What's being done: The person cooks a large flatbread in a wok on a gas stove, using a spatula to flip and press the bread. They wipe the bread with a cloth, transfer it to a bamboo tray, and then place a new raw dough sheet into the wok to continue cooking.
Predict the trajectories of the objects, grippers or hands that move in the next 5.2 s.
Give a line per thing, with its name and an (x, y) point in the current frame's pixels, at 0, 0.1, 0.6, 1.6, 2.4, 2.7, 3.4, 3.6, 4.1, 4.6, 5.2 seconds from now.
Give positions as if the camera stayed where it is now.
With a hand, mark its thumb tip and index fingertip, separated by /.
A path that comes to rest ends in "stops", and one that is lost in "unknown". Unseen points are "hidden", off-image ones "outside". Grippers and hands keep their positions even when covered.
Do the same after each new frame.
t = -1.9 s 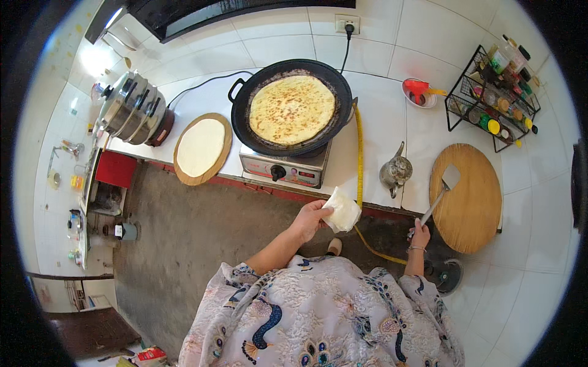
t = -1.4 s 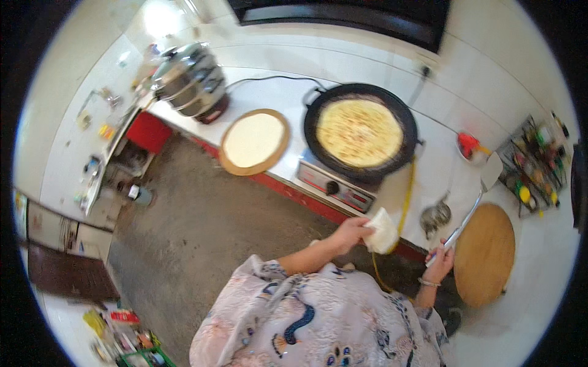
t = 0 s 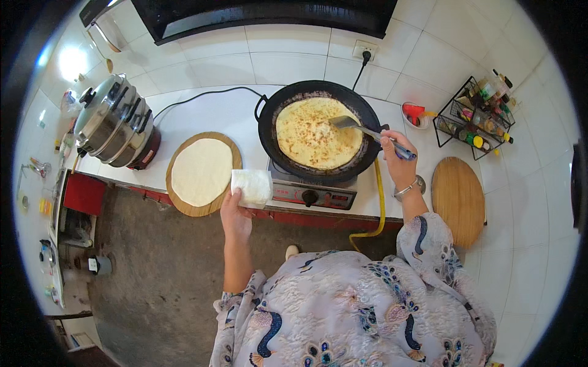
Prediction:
metal spatula with blue handle: (369, 132) (369, 135) (386, 156) (373, 137) (376, 155) (373, 143) (326, 140) (354, 155) (390, 152) (374, 122) (385, 141)
folded white cloth: (252, 188) (256, 181) (258, 141) (215, 175) (229, 165) (230, 158) (231, 170) (235, 156) (301, 143) (287, 142) (296, 144)
left hand: (237, 190)/(242, 182) (241, 183)/(244, 176) (248, 144)/(248, 141) (204, 178)/(205, 174) (219, 166)/(221, 162) (218, 158)/(221, 155) (222, 172)/(221, 170) (228, 157)/(226, 156) (299, 141)/(297, 140) (278, 127)/(277, 122) (296, 147)/(289, 146)
right hand: (383, 139)/(384, 133) (390, 145)/(386, 143) (420, 169)/(409, 165) (388, 154)/(392, 150) (398, 165)/(397, 165) (388, 150)/(389, 153) (341, 157)/(344, 150) (379, 169)/(377, 165) (407, 166)/(407, 164) (395, 137)/(392, 134) (401, 154)/(401, 152)

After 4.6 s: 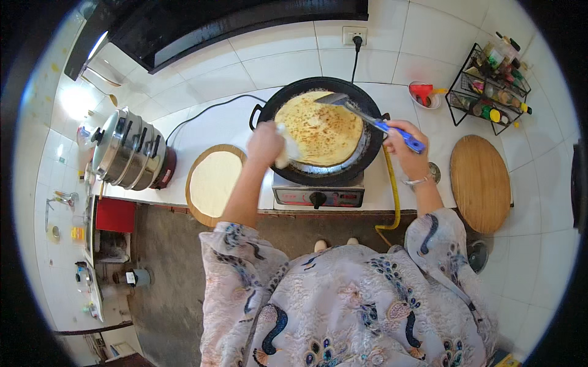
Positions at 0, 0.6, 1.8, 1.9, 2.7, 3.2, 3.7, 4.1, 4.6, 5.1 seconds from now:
metal spatula with blue handle: (366, 117) (380, 138) (365, 111) (378, 116) (361, 113) (398, 153) (363, 113) (397, 148) (374, 114) (401, 151)
folded white cloth: (287, 149) (300, 147) (328, 154) (305, 147) (324, 151) (278, 120) (336, 153) (277, 118) (324, 152) (278, 112)
left hand: (275, 135)/(274, 130) (300, 150)/(293, 149) (321, 150)/(320, 145) (296, 138)/(295, 133) (321, 157)/(319, 157) (273, 126)/(272, 126) (329, 161)/(326, 159) (274, 124)/(272, 126) (325, 163)/(323, 160) (273, 119)/(274, 120)
right hand: (391, 131)/(388, 128) (399, 150)/(400, 147) (383, 128)/(382, 121) (402, 138)/(400, 130) (374, 133)/(374, 123) (425, 169)/(423, 163) (380, 132)/(380, 124) (423, 164)/(421, 159) (391, 127)/(389, 122) (428, 170)/(424, 165)

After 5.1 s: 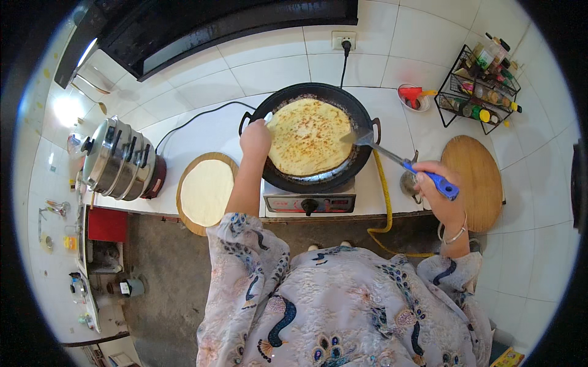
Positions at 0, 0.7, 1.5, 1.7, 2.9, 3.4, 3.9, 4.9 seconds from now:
metal spatula with blue handle: (393, 158) (373, 124) (365, 121) (383, 128) (381, 173) (384, 129) (388, 151) (370, 151)
folded white cloth: (268, 119) (293, 161) (307, 163) (275, 157) (276, 129) (294, 161) (291, 155) (302, 151)
left hand: (264, 126)/(265, 127) (286, 150)/(287, 149) (301, 164)/(299, 166) (268, 143)/(269, 146) (271, 135)/(271, 135) (289, 157)/(289, 155) (290, 163)/(291, 160) (295, 157)/(294, 157)
right hand: (421, 176)/(417, 171) (400, 140)/(395, 134) (387, 134)/(384, 130) (411, 146)/(407, 140) (407, 187)/(404, 180) (404, 137)/(398, 133) (440, 157)/(420, 156) (395, 165)/(390, 160)

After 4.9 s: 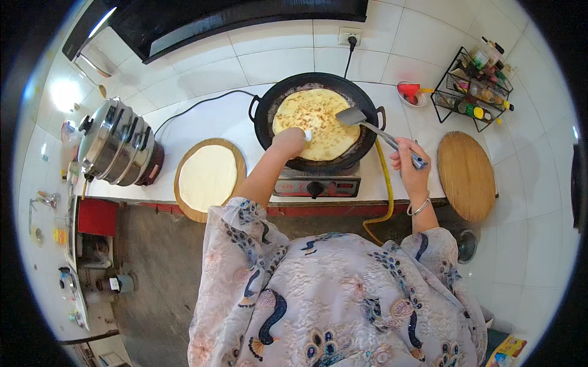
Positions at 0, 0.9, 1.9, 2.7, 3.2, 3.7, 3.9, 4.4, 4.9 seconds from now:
metal spatula with blue handle: (379, 132) (373, 130) (371, 162) (351, 153) (378, 152) (472, 203) (482, 205) (468, 180) (444, 169)
folded white cloth: (307, 136) (299, 136) (257, 157) (260, 153) (333, 125) (395, 172) (408, 161) (417, 160) (401, 166)
browned flatbread: (316, 124) (317, 124) (316, 122) (316, 120) (350, 89) (480, 159) (495, 166) (465, 164) (465, 164)
left hand: (300, 142)/(299, 142) (289, 129)/(292, 126) (239, 154)/(246, 146) (244, 151)/(248, 143) (324, 129)/(329, 118) (386, 162)/(391, 159) (398, 151)/(403, 150) (406, 151)/(409, 151) (390, 158)/(394, 155)
right hand: (403, 144)/(397, 141) (399, 151)/(392, 144) (401, 193)/(400, 172) (357, 162)/(348, 163) (384, 177)/(373, 167) (467, 212)/(465, 208) (477, 212)/(482, 207) (461, 206)/(463, 203) (427, 190)/(429, 189)

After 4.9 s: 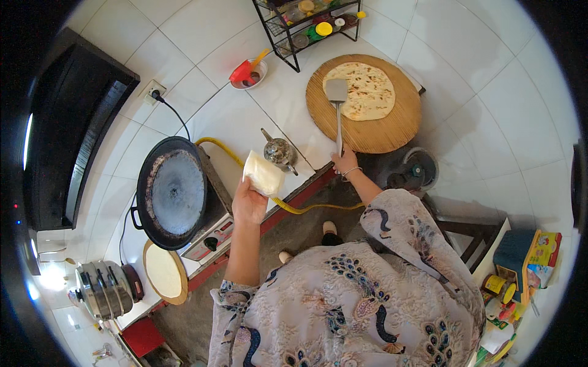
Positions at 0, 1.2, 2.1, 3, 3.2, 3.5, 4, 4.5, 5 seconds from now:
metal spatula with blue handle: (339, 116) (332, 134) stops
folded white cloth: (264, 174) (271, 223) (192, 270) (193, 252) (187, 258) stops
round bamboo tray: (165, 272) (165, 272) (165, 272) (169, 269) (169, 277) (168, 292) (168, 299) (183, 289) (205, 276)
raw round dough sheet: (164, 271) (164, 271) (164, 271) (168, 267) (167, 275) (168, 290) (168, 297) (182, 285) (206, 272)
left hand: (247, 177)/(253, 166) (263, 225)/(264, 219) (187, 273)/(188, 268) (176, 296)/(182, 289) (173, 311)/(179, 302) (175, 328)/(178, 318) (166, 337)/(166, 325) (167, 327)/(171, 310) (174, 313)/(181, 296)
right hand: (334, 152)/(338, 147) (281, 212)/(283, 215) (203, 263)/(203, 261) (201, 261)/(204, 254) (178, 255)/(186, 253) (151, 256)/(157, 260) (167, 263)/(168, 266) (197, 245)/(197, 244) (242, 238)/(234, 237)

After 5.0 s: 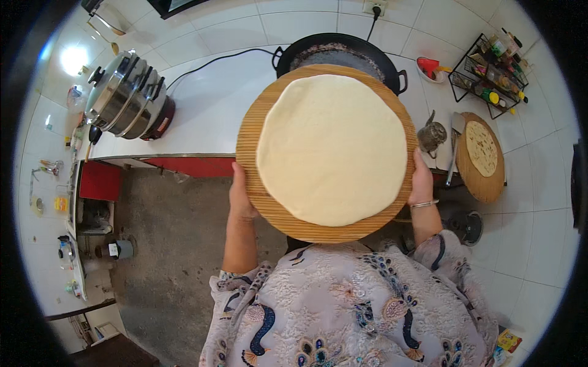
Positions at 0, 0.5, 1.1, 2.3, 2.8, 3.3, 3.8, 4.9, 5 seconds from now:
round bamboo tray: (327, 153) (361, 166) (319, 162) (341, 134) (338, 152) (353, 142) (376, 156) (362, 153) (360, 155)
raw round dough sheet: (332, 150) (361, 162) (322, 156) (341, 124) (339, 150) (360, 137) (382, 146) (364, 148) (362, 149)
left hand: (233, 163)/(257, 154) (274, 158)/(289, 158) (219, 167)/(236, 159) (216, 140)/(243, 132) (243, 144)/(266, 137) (248, 117)/(269, 112) (298, 148)/(303, 137) (300, 121)/(293, 118) (303, 121)/(296, 123)
right hand: (416, 147)/(398, 143) (441, 139)/(426, 137) (407, 129)/(390, 131) (431, 143)/(416, 135) (438, 144)/(413, 136) (439, 160)/(423, 147) (453, 174)/(437, 164) (436, 173)/(420, 160) (434, 173)/(418, 161)

